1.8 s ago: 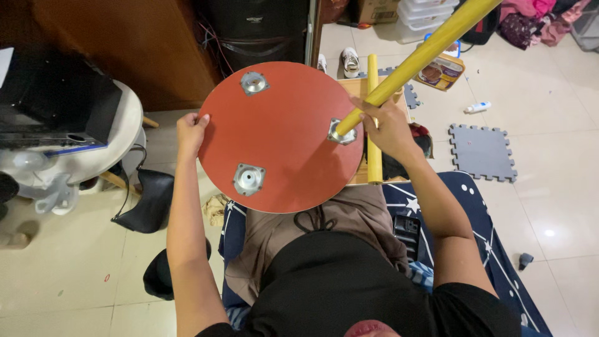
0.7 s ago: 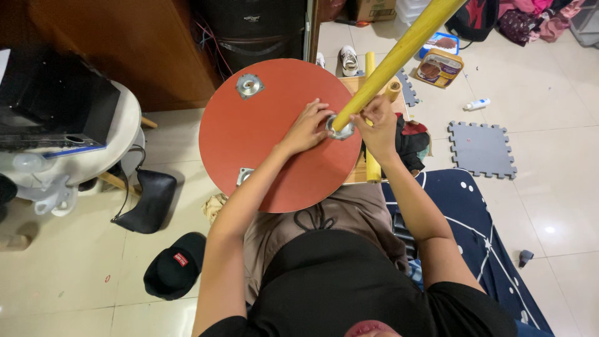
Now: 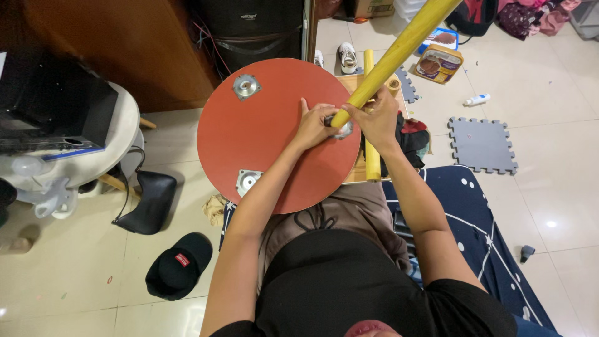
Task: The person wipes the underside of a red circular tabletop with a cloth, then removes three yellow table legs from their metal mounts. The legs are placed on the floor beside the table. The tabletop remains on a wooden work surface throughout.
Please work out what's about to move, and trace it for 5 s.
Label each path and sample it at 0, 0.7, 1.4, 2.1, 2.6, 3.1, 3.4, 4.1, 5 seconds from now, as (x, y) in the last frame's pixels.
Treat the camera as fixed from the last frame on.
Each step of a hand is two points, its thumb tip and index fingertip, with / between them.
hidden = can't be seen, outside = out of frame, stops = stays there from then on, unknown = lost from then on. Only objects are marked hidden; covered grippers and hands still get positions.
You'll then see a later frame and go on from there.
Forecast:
right hand: (345, 106)/(363, 90) (350, 115)/(359, 88) (353, 105)/(366, 78) (349, 108)/(362, 84) (360, 105)/(369, 73) (355, 103)/(374, 77) (358, 103)/(367, 76) (353, 109)/(360, 76) (347, 109)/(362, 81)

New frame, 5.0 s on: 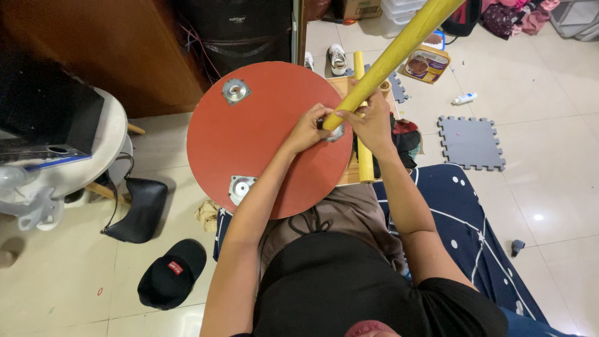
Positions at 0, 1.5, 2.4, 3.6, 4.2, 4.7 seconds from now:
yellow table leg: (388, 59) (403, 64) (398, 60) (374, 113) (368, 116) (362, 115)
black and red cloth: (405, 141) (405, 141) (405, 141) (405, 141) (405, 141) (388, 142)
left hand: (335, 134)/(337, 117) (337, 134)/(338, 116) (337, 134)/(338, 117) (334, 132)/(339, 119) (333, 133)/(337, 121) (267, 139)/(264, 119)
right hand: (339, 112)/(353, 84) (337, 112)/(358, 79) (341, 113)/(360, 81) (372, 128)/(384, 105) (367, 133)/(375, 112) (384, 135)/(393, 114)

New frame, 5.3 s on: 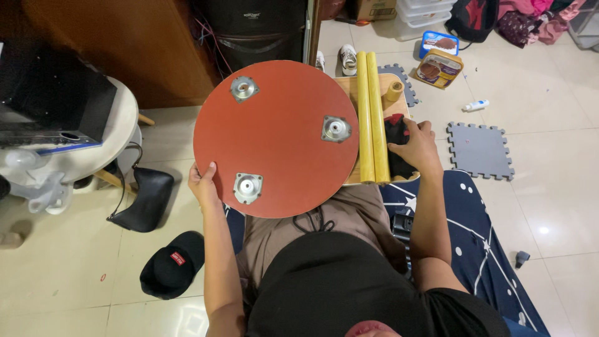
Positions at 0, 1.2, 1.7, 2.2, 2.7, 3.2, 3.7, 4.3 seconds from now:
black and red cloth: (400, 145) (348, 111) (286, 132) (284, 83) (275, 74) (244, 87) (218, 134) (257, 112)
left hand: (212, 164)/(204, 159) (218, 171)/(203, 154) (217, 166)/(196, 153) (217, 166)/(196, 153) (216, 166)/(196, 153) (217, 166)/(196, 152) (195, 171)/(196, 155) (211, 167)/(196, 156)
right hand: (391, 149)/(406, 120) (357, 105)/(363, 77) (280, 164)/(264, 139) (269, 104)/(265, 78) (254, 88)/(257, 65) (226, 105)/(222, 87) (211, 155)/(195, 148) (250, 133)/(236, 115)

